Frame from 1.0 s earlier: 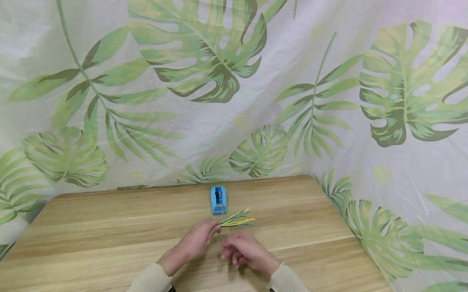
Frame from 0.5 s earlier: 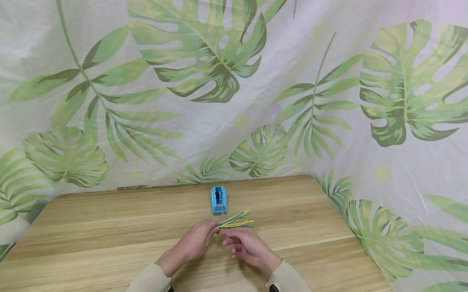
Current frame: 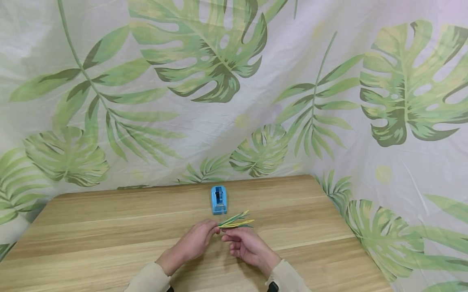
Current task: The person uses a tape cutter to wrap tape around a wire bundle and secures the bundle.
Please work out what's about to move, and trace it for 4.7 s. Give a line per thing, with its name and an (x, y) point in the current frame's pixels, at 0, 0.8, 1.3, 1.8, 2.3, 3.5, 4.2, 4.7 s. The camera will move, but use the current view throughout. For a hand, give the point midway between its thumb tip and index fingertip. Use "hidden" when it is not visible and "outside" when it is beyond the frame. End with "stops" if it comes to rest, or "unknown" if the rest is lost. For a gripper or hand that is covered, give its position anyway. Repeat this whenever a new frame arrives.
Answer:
green and yellow wire bundle: (228, 224) (229, 225) (227, 225) (228, 226) (226, 227) (224, 229) (220, 231) (216, 233)
left hand: (211, 229) (212, 229) (212, 228) (211, 229) (211, 228) (209, 227) (205, 237) (196, 228)
right hand: (215, 231) (219, 228) (225, 219) (231, 213) (223, 224) (222, 229) stops

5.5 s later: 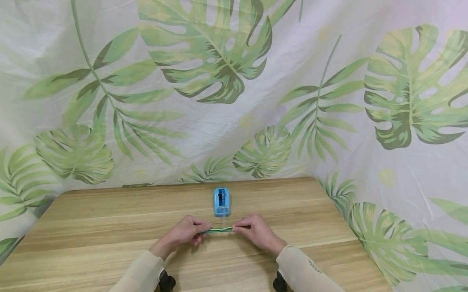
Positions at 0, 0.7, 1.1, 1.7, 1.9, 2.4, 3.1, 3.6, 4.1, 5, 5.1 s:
left hand: (203, 228) (204, 225) (204, 225) (205, 223) (205, 223) (205, 223) (204, 216) (199, 214) (202, 218) stops
right hand: (224, 228) (223, 226) (226, 213) (228, 219) (227, 221) (226, 222) (225, 222) (224, 223) (225, 222) (228, 213) (230, 212)

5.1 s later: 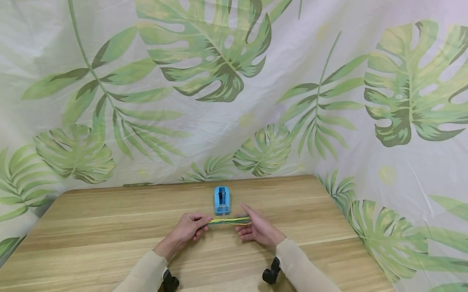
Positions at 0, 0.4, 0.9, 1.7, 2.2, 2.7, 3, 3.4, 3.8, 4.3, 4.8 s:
left hand: (204, 219) (204, 218) (204, 219) (203, 216) (199, 211) (202, 212) (201, 213) (202, 218) stops
right hand: (230, 210) (228, 214) (227, 217) (226, 219) (225, 218) (225, 218) (225, 218) (225, 217) (225, 214) (232, 205) (227, 211)

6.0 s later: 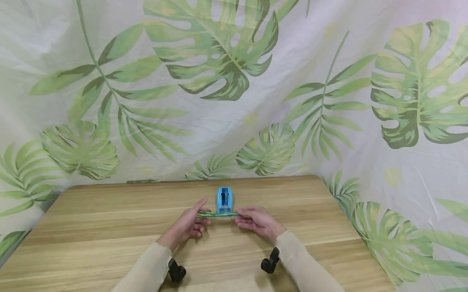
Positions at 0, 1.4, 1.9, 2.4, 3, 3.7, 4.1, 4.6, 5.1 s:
right hand: (229, 210) (229, 210) (233, 204) (227, 210) (228, 211) (228, 210) (227, 211) (224, 215) (219, 216)

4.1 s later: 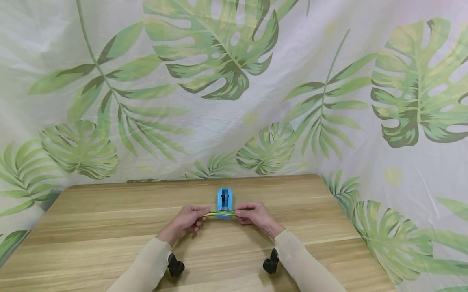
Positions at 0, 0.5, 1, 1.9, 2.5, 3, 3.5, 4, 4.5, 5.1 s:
left hand: (203, 210) (203, 209) (203, 210) (203, 211) (203, 210) (209, 209) (210, 209) (213, 208) (215, 209) (218, 210)
right hand: (227, 210) (224, 214) (219, 216) (217, 216) (217, 217) (219, 217) (220, 216) (224, 219) stops

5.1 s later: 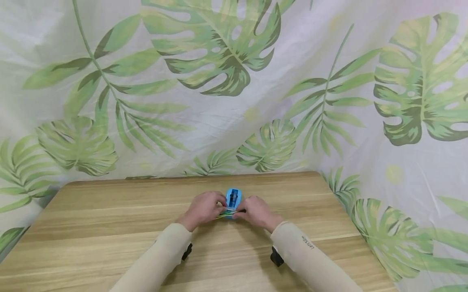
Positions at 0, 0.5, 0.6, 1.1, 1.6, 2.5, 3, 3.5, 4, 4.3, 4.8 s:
left hand: (218, 208) (221, 208) (221, 208) (224, 205) (225, 203) (225, 203) (225, 203) (226, 202) (225, 201) (219, 199) (213, 211)

